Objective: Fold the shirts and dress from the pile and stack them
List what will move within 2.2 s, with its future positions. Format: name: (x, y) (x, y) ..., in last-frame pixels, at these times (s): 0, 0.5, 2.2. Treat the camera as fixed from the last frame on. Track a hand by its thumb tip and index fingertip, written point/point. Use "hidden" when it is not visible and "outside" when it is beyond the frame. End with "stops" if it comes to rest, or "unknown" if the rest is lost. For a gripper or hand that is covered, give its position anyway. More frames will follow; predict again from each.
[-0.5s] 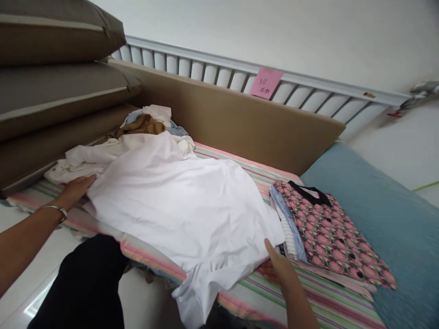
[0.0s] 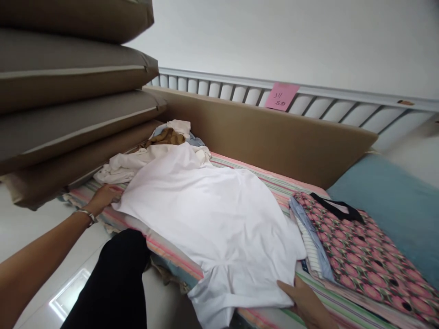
white collared shirt: (209, 224) (210, 222) (218, 218)
right hand: (277, 276)/(276, 266) (268, 286)/(271, 284) (270, 256)/(264, 247)

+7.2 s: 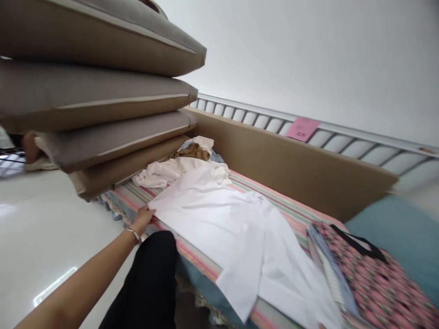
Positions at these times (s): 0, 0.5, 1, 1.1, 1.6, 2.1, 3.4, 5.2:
white collared shirt: (237, 238) (212, 219) (214, 217) (221, 224) (228, 227) (251, 240) (235, 231) (230, 225)

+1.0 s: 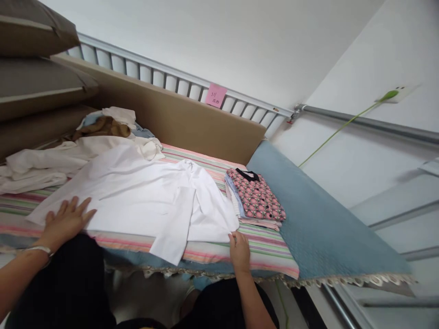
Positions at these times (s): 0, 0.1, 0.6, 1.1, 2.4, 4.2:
white collared shirt: (144, 196) (150, 201) (157, 201) (173, 204) (164, 202) (162, 198)
right hand: (231, 234)/(230, 238) (229, 235)/(229, 239) (230, 237)/(228, 238) (231, 236)/(228, 237) (229, 237)/(231, 232) (219, 233)/(218, 229)

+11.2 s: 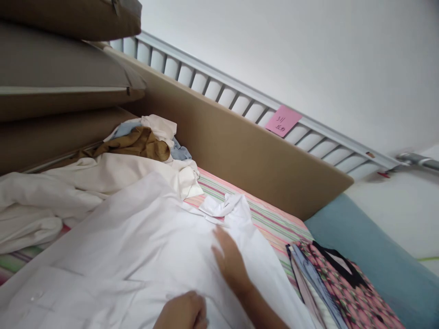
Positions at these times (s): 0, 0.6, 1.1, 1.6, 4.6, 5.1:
white collared shirt: (154, 265) (160, 268) (170, 269) (171, 267) (190, 272) (194, 260)
left hand: (197, 324)/(200, 326) (199, 320)/(199, 325) (200, 317)/(201, 323) (200, 319)/(199, 325) (153, 178)/(141, 185) (154, 170)/(149, 172)
right hand: (215, 245)/(212, 229) (244, 244)/(238, 235) (278, 253)/(275, 258) (265, 261)/(265, 264) unknown

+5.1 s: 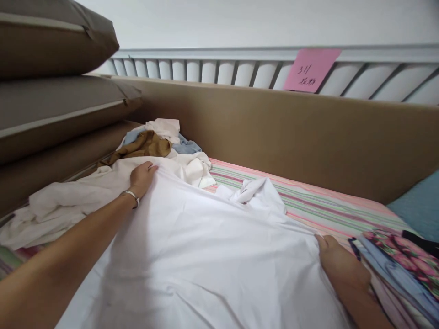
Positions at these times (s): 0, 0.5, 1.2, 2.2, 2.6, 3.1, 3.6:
white collared shirt: (209, 256) (204, 283) (215, 297) (206, 266) (195, 266) (176, 269) hidden
left hand: (157, 167)/(154, 170) (215, 262)/(227, 240) (187, 226)/(192, 213) outside outside outside (205, 280)/(216, 264)
right hand: (315, 236)/(315, 244) (273, 267)/(268, 244) (311, 277)/(309, 258) (326, 238)/(327, 245) (326, 241)/(321, 241) (290, 222)/(284, 208) unknown

